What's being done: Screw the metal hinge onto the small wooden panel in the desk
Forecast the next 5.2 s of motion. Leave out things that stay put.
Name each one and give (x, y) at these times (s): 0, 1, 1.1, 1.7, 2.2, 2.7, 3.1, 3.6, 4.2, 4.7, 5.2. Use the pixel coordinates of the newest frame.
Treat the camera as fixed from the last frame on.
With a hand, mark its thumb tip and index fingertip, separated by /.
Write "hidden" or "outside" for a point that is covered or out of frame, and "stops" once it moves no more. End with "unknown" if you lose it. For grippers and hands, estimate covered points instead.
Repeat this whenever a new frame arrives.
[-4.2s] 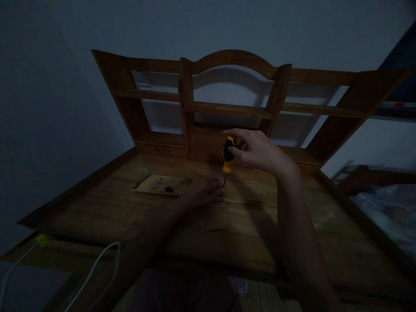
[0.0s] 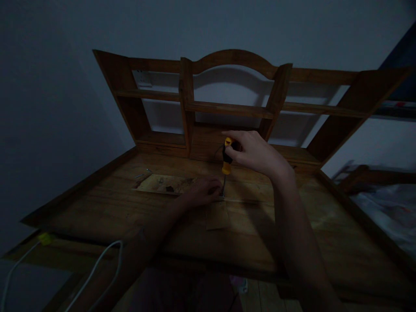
right hand: (227, 147)/(220, 136) (227, 148)/(221, 137) (224, 147)/(221, 138) (225, 148)/(222, 135) (225, 146)/(228, 145) (223, 147)/(225, 144) (226, 144)/(231, 145) (226, 143)/(230, 145) (225, 144)/(228, 141) (225, 146)/(228, 143) (224, 145)/(229, 144)

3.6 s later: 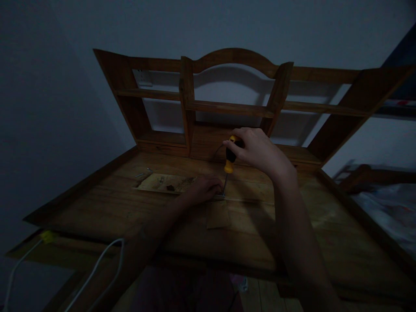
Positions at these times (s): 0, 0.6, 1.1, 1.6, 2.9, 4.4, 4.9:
right hand: (227, 142)/(231, 144) (226, 143)/(229, 140) (226, 145)/(229, 142) (225, 144)/(229, 144) (229, 143)/(224, 137) (225, 141)/(231, 146) (228, 141)/(227, 140)

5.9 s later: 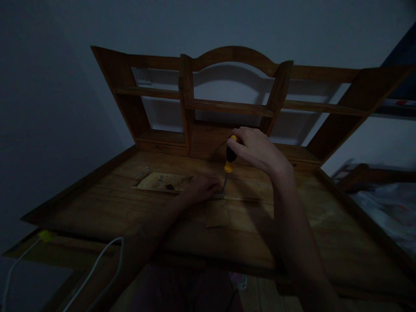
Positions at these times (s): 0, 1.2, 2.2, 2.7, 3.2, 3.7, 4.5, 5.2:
right hand: (229, 139)/(233, 148) (231, 136)/(230, 140) (226, 140)/(226, 144) (226, 146)/(221, 143) (228, 140)/(223, 135) stops

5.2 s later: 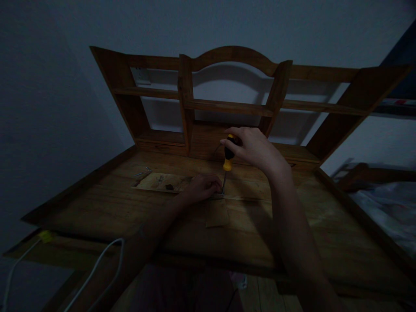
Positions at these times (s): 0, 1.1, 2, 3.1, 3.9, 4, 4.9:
right hand: (224, 141)/(224, 135) (223, 144)/(222, 137) (223, 142)/(225, 136) (228, 140)/(232, 139) (223, 142)/(229, 144) stops

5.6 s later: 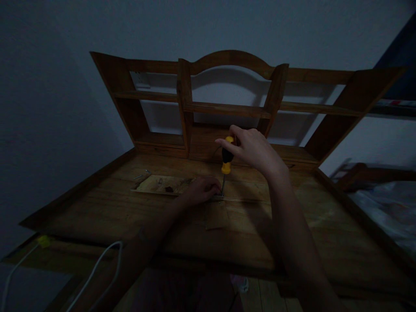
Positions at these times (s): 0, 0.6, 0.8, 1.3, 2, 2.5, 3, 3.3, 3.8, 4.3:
right hand: (219, 142)/(230, 143) (224, 141)/(221, 138) (224, 142)/(219, 137) (225, 141)/(227, 139) (223, 141)/(225, 143) (224, 144)/(220, 138) (225, 147)/(218, 136) (219, 146)/(221, 139) (223, 144)/(216, 132) (227, 146)/(219, 136)

